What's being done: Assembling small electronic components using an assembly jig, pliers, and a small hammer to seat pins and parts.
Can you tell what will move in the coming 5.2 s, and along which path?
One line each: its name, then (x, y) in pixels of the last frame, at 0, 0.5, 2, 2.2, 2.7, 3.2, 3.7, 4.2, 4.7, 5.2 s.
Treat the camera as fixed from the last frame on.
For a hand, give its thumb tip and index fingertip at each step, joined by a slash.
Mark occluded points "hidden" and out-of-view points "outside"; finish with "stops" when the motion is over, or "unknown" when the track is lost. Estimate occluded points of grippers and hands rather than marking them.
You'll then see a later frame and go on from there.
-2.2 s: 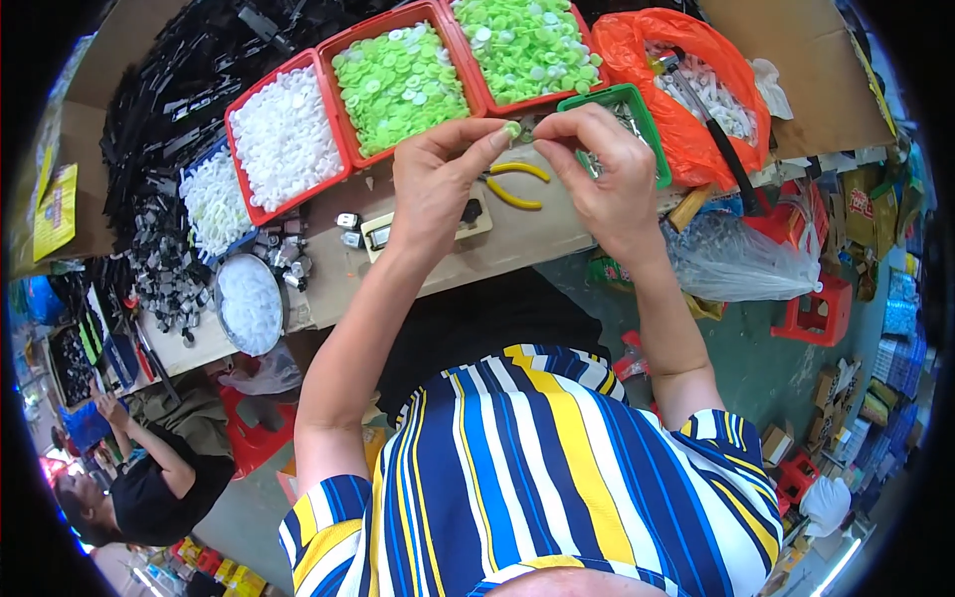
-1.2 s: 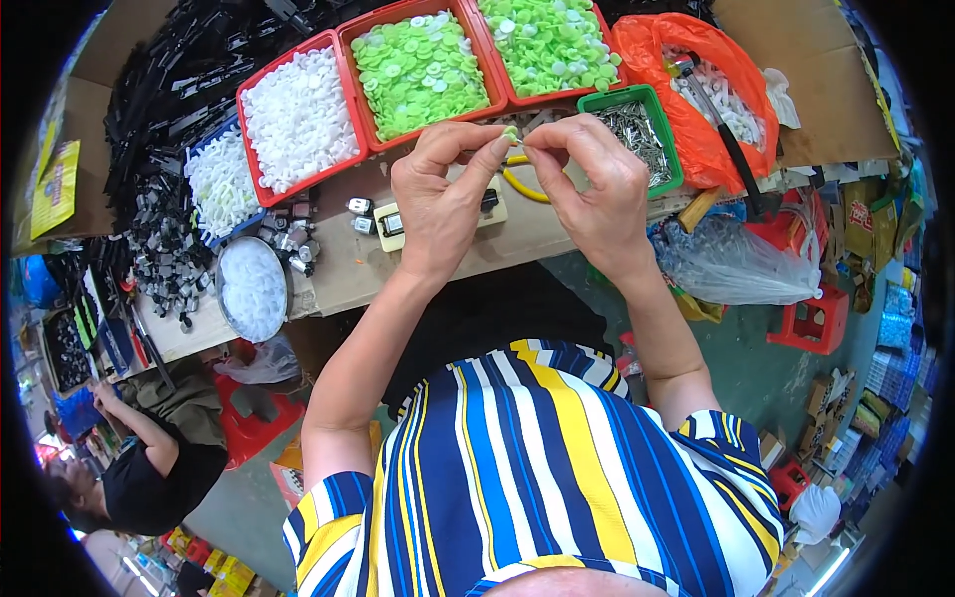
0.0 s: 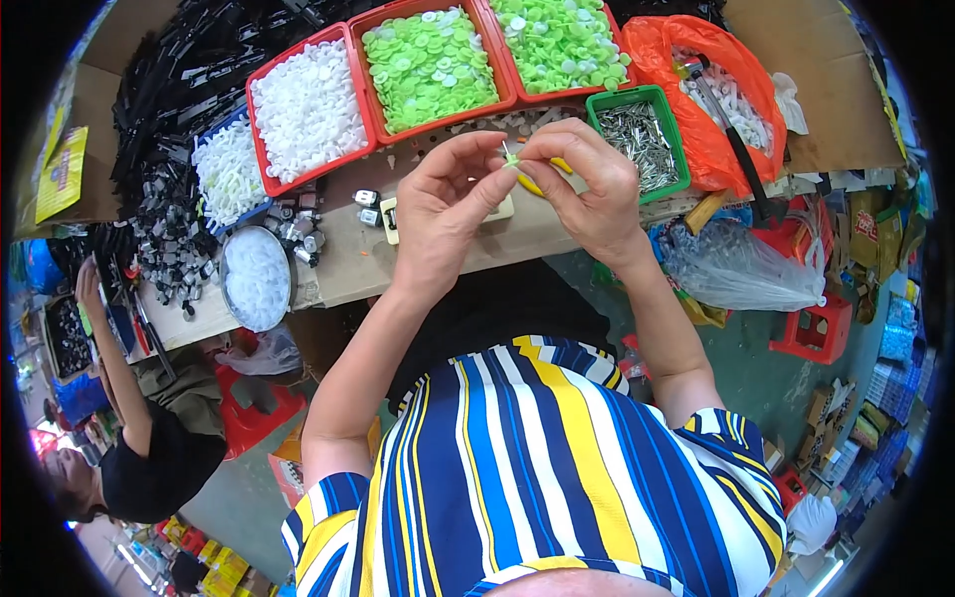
small green plastic gear: (510, 160) (484, 170) (433, 212) (434, 210) stops
thin metal pin: (506, 149) (487, 162) hidden hidden hidden hidden hidden hidden hidden hidden
left hand: (504, 165)/(500, 140) (498, 184)/(491, 152) (455, 243)/(448, 216) (454, 240)/(448, 215) (451, 235)/(452, 212) (435, 248)/(445, 215) (434, 247)/(440, 218) (335, 183)/(328, 162) (231, 137)/(222, 132) (195, 144)/(191, 143)
right hand: (523, 165)/(530, 155) (501, 172)/(507, 162) (466, 206)/(464, 196) (465, 209)/(463, 200) (462, 205)/(458, 192) (463, 216)/(453, 202) (711, 82)/(714, 76) (739, 88)/(749, 96) (744, 88)/(748, 92) (750, 86)/(749, 88)

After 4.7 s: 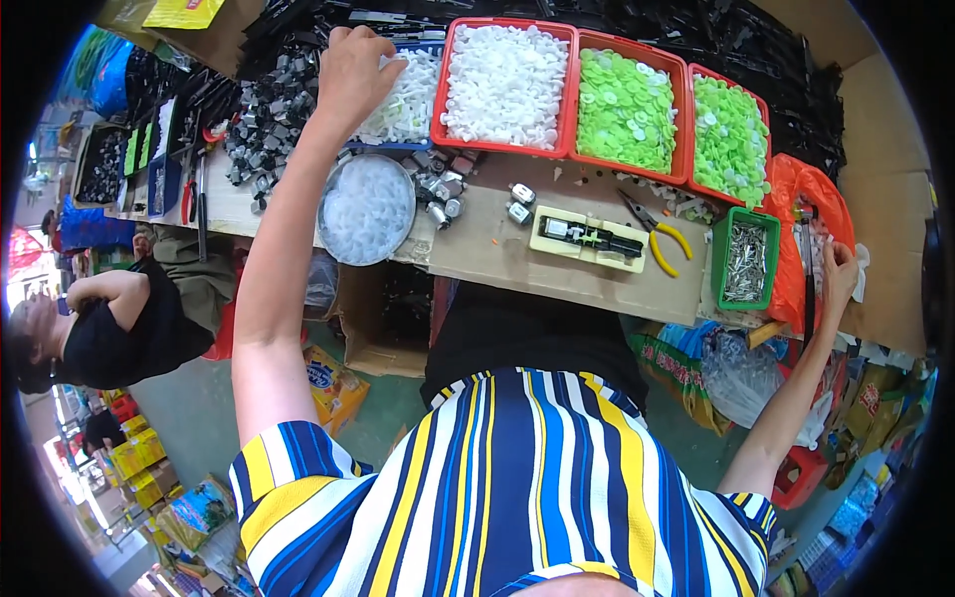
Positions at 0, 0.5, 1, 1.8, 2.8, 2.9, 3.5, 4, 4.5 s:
thin white plastic lever: hidden hidden (349, 169) (506, 199) (568, 222) (578, 225) (593, 230) (593, 232) (612, 238)
white tapered plastic shaft: hidden hidden (810, 206) (585, 239) (623, 244) (628, 246) (626, 243) (630, 248) (637, 243)
left hand: (396, 62)/(388, 52) (373, 47)/(367, 44) (355, 169)/(352, 167) (494, 210)/(485, 201) (559, 226)/(554, 217) (565, 224)/(562, 218) (579, 237)/(577, 222) (577, 235)/(578, 221) (593, 239)/(597, 230)
right hand: (829, 241)/(830, 246) (835, 243)/(833, 244) (811, 215)/(810, 209) (590, 248)/(596, 237) (612, 262)/(625, 231) (617, 264)/(632, 234) (630, 264)/(637, 242) (635, 261)/(640, 242) (628, 260)/(630, 237)

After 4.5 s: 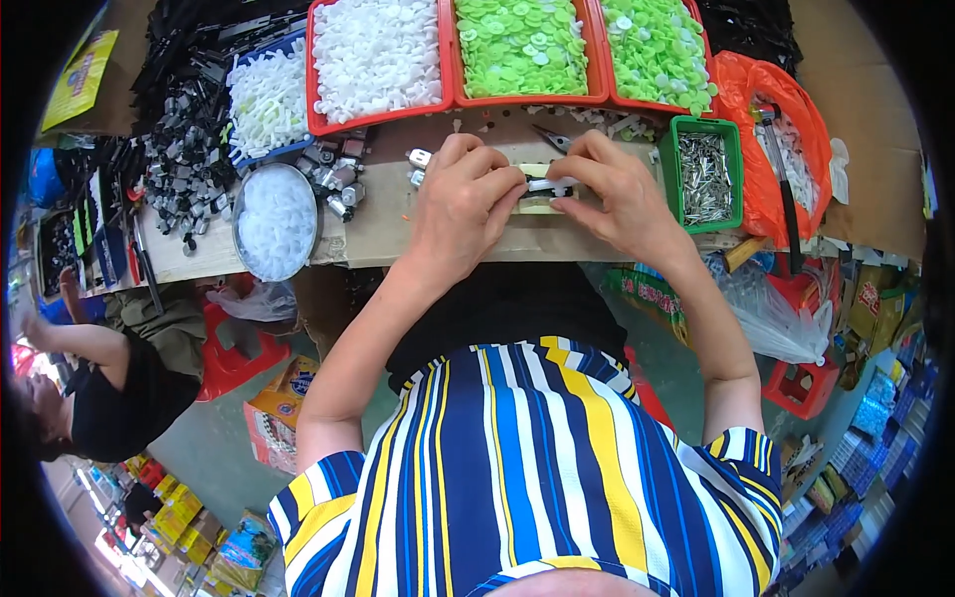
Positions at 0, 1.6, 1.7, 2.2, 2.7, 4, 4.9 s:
thin white plastic lever: (539, 184) (518, 185) (518, 185) (518, 185) (518, 185) hidden hidden
black plastic housing cover: hidden hidden hidden (570, 146) (523, 170) (526, 187) (526, 187)
small black-handled hammer: (779, 170) (779, 170) (779, 170) (779, 170) (779, 170) (773, 138) (595, 207)
left hand: (516, 190)/(516, 179) (726, 484)/(819, 381) (714, 456)/(796, 358) (500, 129)/(523, 143) (451, 161)/(452, 145) (505, 206)/(515, 183) (507, 203)/(519, 182)
right hand: (562, 204)/(559, 178) outside outside (575, 170)/(583, 117) (546, 192)/(552, 158) (760, 134)/(769, 127) (608, 212)/(603, 176)

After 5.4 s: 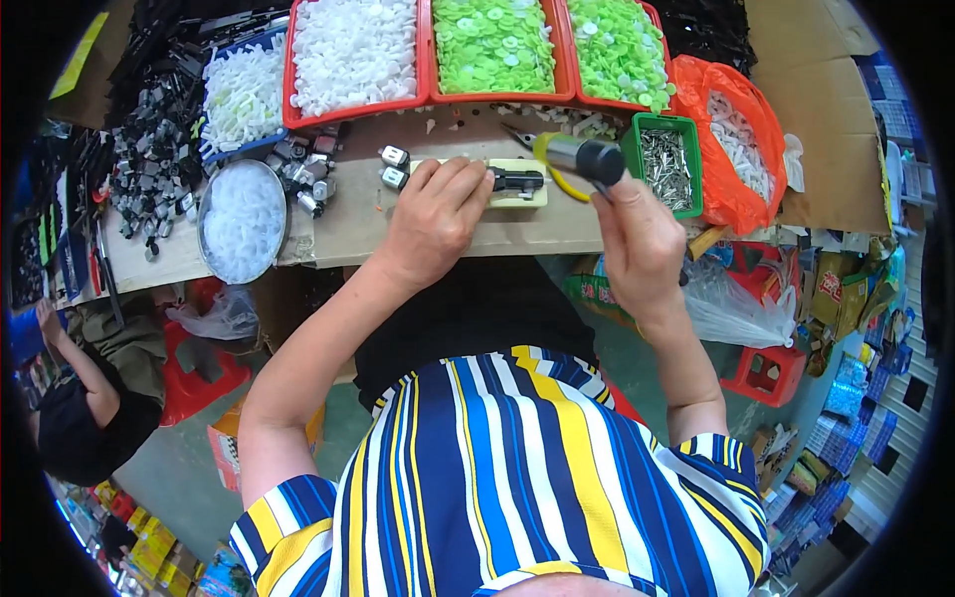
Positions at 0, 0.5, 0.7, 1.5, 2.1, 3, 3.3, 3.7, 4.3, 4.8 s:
white tapered plastic shaft: hidden hidden hidden hidden hidden hidden (477, 77) (426, 102) (435, 108) (434, 128)
black plastic housing cover: (501, 181) (501, 181) (501, 181) (501, 181) (501, 181) (506, 177) (476, 145) (469, 178) (489, 186) (456, 220)
black housing base with motor: hidden hidden hidden hidden hidden hidden (481, 153) (473, 181) (491, 192) (457, 227)
small black-handled hammer: (603, 185) (614, 167) (506, 184) (525, 194) (591, 206) (749, 160) (749, 178) stops
left hand: (476, 197)/(487, 178) (486, 228)/(494, 200) (481, 233)/(492, 205) (453, 231)/(459, 211) (485, 208)/(488, 183) (490, 194)/(501, 155) (486, 130)/(489, 110) (447, 90)/(467, 119) (451, 94)/(478, 131) (439, 140)/(463, 152)
right hand: (582, 203)/(577, 152) (573, 181)/(566, 127) (533, 190)/(506, 143) (539, 209)/(522, 169) (594, 211)/(590, 180) (751, 159)/(758, 151) (640, 181)/(652, 154) (492, 254)/(500, 198) (506, 261)/(518, 211) (563, 190)/(573, 168)

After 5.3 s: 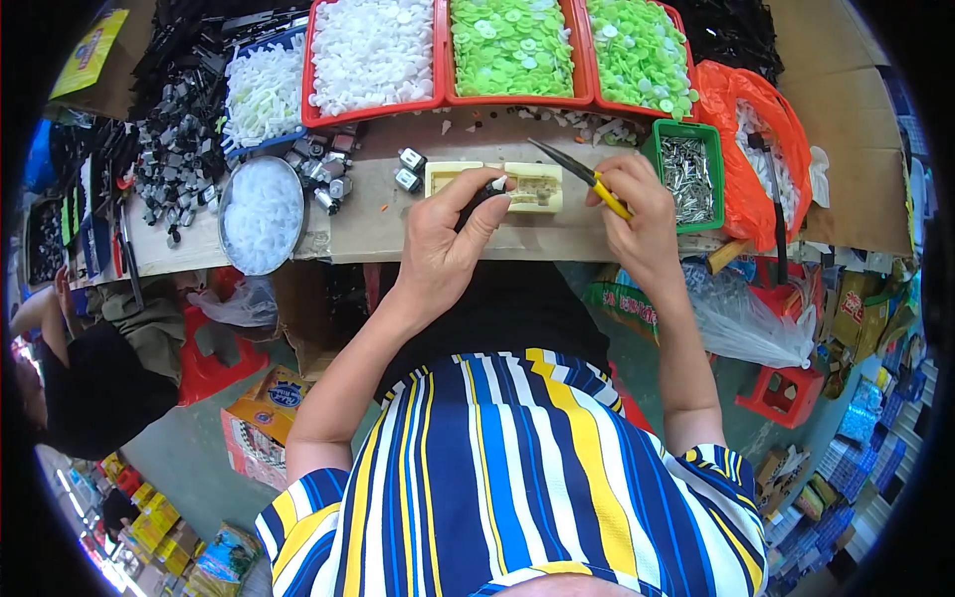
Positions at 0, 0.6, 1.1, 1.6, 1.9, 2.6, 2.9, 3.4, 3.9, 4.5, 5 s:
white tapered plastic shaft: (500, 184) (512, 214) (503, 216) (485, 232) (405, 291) hidden hidden hidden hidden hidden hidden
black plastic housing cover: (477, 200) (491, 223) (483, 224) (467, 238) (387, 296) hidden hidden hidden hidden hidden hidden
black housing base with motor: (479, 203) (493, 226) (485, 227) (469, 241) (388, 298) hidden hidden hidden hidden hidden hidden
yellow-handled pliers: (592, 181) (564, 231) (557, 227) (548, 244) (564, 182) (561, 154) stops
black plastic housing half: hidden hidden hidden hidden hidden hidden hidden hidden (456, 108) (490, 184) (466, 180)
left hand: (503, 198)/(505, 184) (509, 227)/(514, 241) (504, 236)/(509, 248) (486, 248)/(493, 256) (404, 303)/(399, 291) (399, 207)/(406, 183) (413, 206)/(412, 188) (445, 185)/(448, 148) (486, 165)/(497, 140) (408, 191)/(414, 175) (409, 203)/(416, 181)
right hand: (611, 205)/(598, 194) (581, 244)/(578, 237) (575, 249)/(571, 241) (568, 257)/(564, 251) (579, 212)/(574, 194) (581, 121)/(579, 103) outside outside (512, 204)/(524, 200) (549, 202)/(542, 188) (528, 217)/(506, 188)

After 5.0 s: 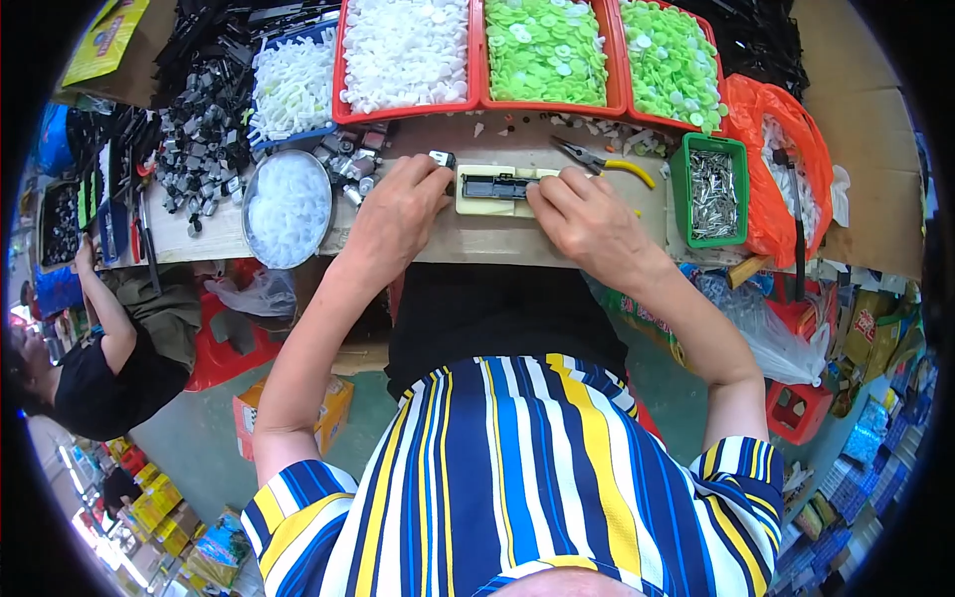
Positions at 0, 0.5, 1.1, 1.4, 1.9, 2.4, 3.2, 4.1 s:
small silver motor: hidden (431, 180) (486, 168) (490, 173) (485, 187) (481, 187) (481, 187) hidden
left hand: (440, 203)/(448, 181) (427, 169)/(441, 154) (468, 165)/(475, 140) (446, 181)/(443, 155) (461, 216)/(476, 182) (473, 214)/(479, 184) (444, 65)/(438, 62) (513, 163)/(519, 159)
right hand: (558, 224)/(537, 194) (557, 224)/(540, 196) (490, 192)/(500, 158) (507, 193)/(504, 172) (501, 196)/(494, 181) (607, 193)/(608, 171) (722, 187)/(724, 184) (557, 187)/(556, 172)

